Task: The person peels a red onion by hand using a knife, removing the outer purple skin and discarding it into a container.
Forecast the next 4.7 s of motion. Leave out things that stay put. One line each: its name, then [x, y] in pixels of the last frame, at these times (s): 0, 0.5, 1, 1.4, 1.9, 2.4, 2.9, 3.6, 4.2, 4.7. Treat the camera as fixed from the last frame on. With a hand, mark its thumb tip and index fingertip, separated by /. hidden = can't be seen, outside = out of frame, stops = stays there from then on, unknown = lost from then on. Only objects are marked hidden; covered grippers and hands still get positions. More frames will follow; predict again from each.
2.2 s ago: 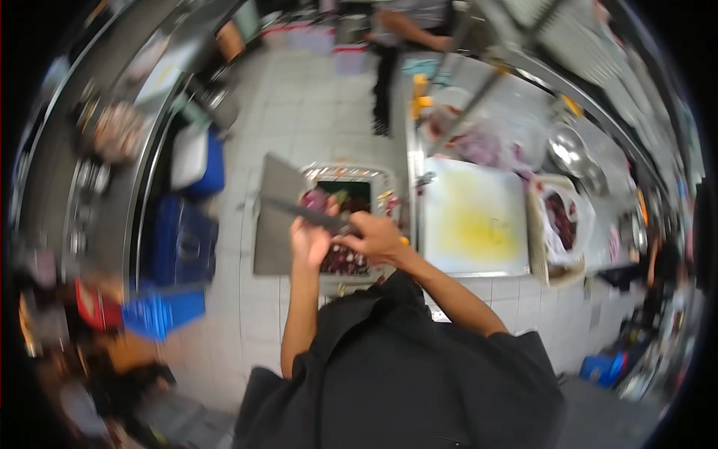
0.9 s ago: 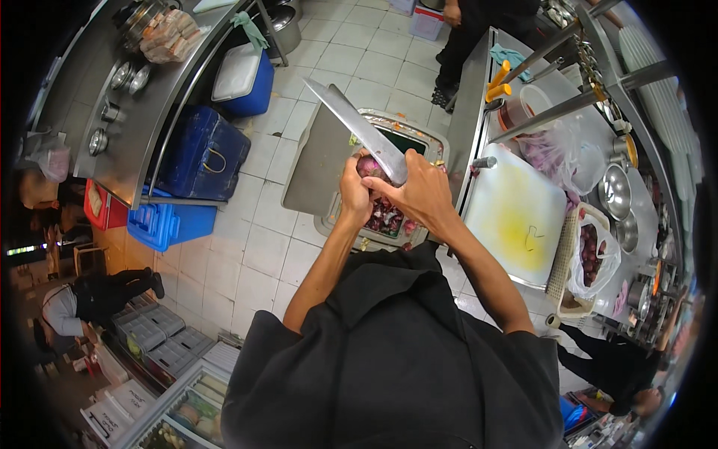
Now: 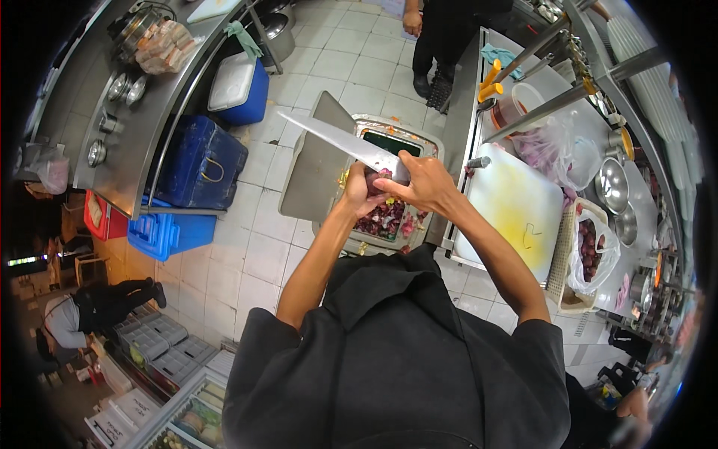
large knife with yellow handle: [359, 148] [379, 124] [357, 170] [430, 128] [409, 135] [376, 136] [382, 135] [386, 124] [380, 127] [386, 117]
red onion: [377, 177] [382, 160] [376, 145] [375, 153] [375, 176] [379, 183] [383, 177] [382, 171] stops
left hand: [365, 148]/[389, 160] [363, 144]/[382, 143] [360, 147]/[378, 142] [355, 150]/[376, 141] [367, 183]/[374, 150] [373, 190]/[378, 156] [381, 182]/[379, 152] [384, 179]/[380, 147] [380, 177]/[380, 150] [378, 172]/[381, 148]
right hand: [379, 182]/[405, 163] [393, 153]/[415, 152] [379, 186]/[407, 175] [423, 163]/[432, 172] [423, 161]/[430, 172] [401, 174]/[411, 178] [399, 176]/[417, 176] [418, 154]/[420, 164] [405, 161]/[419, 164] [407, 163]/[426, 170]

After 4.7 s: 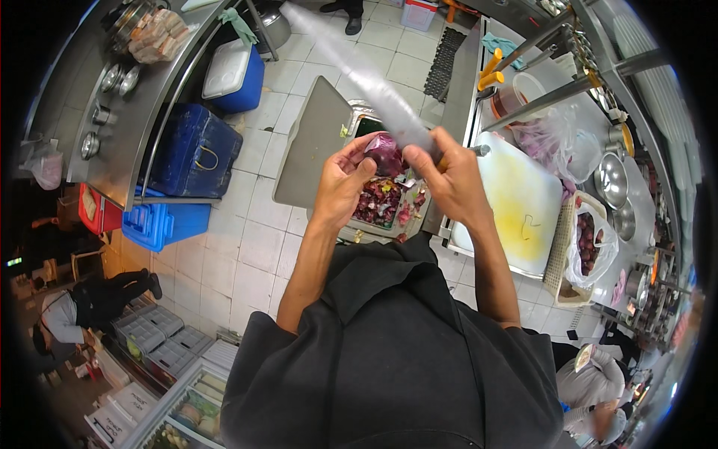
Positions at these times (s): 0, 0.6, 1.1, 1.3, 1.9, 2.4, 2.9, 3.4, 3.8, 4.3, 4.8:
large knife with yellow handle: [384, 101] [381, 111] [407, 92] [387, 105] [382, 103] [386, 105] [407, 91] [401, 89] [431, 105] [441, 117] [420, 136]
red onion: [384, 155] [385, 157] [387, 152] [388, 154] [385, 154] [390, 154] [397, 148] [386, 139] [389, 149] [390, 152] [379, 155]
left hand: [375, 158]/[378, 134] [384, 163]/[379, 133] [383, 159]/[380, 129] [392, 166]/[384, 130] [386, 158]/[376, 127] [383, 158]/[381, 126] [404, 171]/[392, 120] [392, 154]/[375, 116] [403, 172]/[384, 121] [406, 171]/[388, 126] [375, 154]/[381, 127]
right hand: [406, 149]/[426, 156] [402, 155]/[431, 155] [418, 144]/[441, 150] [408, 156]/[436, 153] [412, 154]/[434, 157] [395, 178]/[431, 137] [419, 139]/[435, 142] [422, 156]/[434, 154] [423, 148]/[437, 140] [418, 166]/[426, 141] [412, 172]/[430, 157]

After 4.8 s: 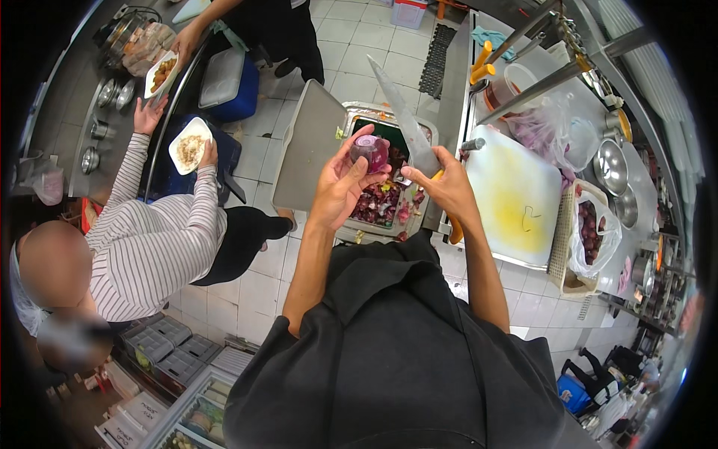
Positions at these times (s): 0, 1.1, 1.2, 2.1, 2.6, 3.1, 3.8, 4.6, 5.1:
large knife with yellow handle: [411, 132] [400, 113] [398, 111] [380, 109] [394, 103] [396, 97] [384, 96] [389, 100] [390, 102]
red onion: [369, 154] [373, 161] [373, 161] [375, 160] [384, 153] stops
left hand: [364, 153]/[370, 126] [361, 165]/[372, 131] [364, 168]/[374, 132] [385, 184]/[371, 130] [394, 178]/[380, 126] [400, 174]/[384, 118] [406, 171]/[391, 126] [403, 177]/[386, 122] [403, 178]/[386, 123]
right hand: [405, 169]/[423, 153] [412, 153]/[413, 152] [411, 152]/[412, 151] [400, 148]/[408, 144] [411, 139]/[420, 139] [406, 146]/[420, 139] [414, 153]/[429, 138] [403, 162]/[426, 141] [406, 160]/[428, 145]

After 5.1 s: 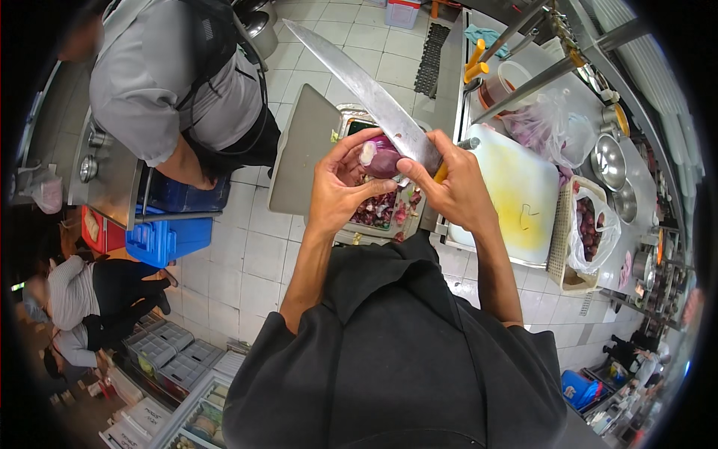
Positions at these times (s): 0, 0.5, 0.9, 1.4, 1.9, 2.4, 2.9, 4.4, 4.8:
large knife with yellow handle: [381, 106] [402, 91] [389, 108] [395, 103] [399, 98] [389, 101] [363, 110] [385, 100] [393, 96]
left hand: [396, 181]/[379, 126] [390, 172]/[371, 121] [391, 178]/[373, 126] [394, 174]/[372, 131] [389, 183]/[362, 134] [375, 177]/[368, 130] [366, 173]/[365, 127] [375, 171]/[374, 124] [379, 167]/[380, 122]
right hand: [399, 163]/[421, 147] [402, 161]/[424, 147] [401, 160]/[422, 146] [403, 158]/[423, 159] [402, 173]/[425, 156] [397, 162]/[417, 156] [400, 174]/[414, 163] [406, 155]/[423, 142] [396, 166]/[429, 132]

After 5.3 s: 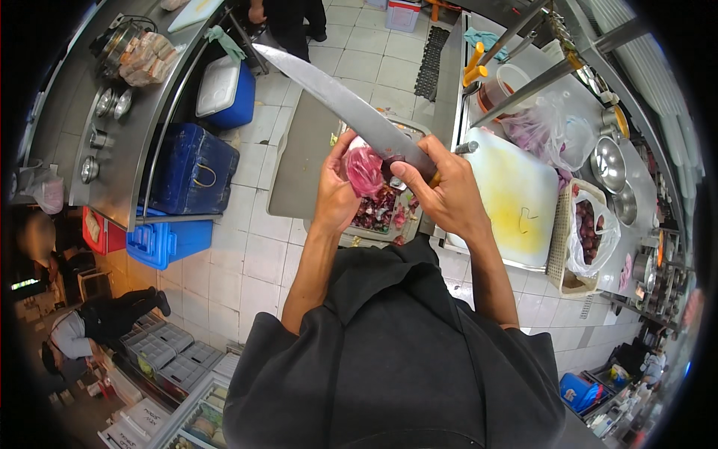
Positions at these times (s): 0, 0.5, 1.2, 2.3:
large knife with yellow handle: [361, 117] [416, 102] [396, 143] [437, 202]
red onion: [368, 154] [364, 140] [306, 161] [582, 216]
left hand: [373, 165]/[363, 124] [375, 154]/[359, 122] [300, 166]/[308, 162] [581, 223]/[581, 203]
right hand: [397, 162]/[416, 154] [421, 134]/[419, 146] [397, 166]/[414, 163] [442, 224]/[445, 206]

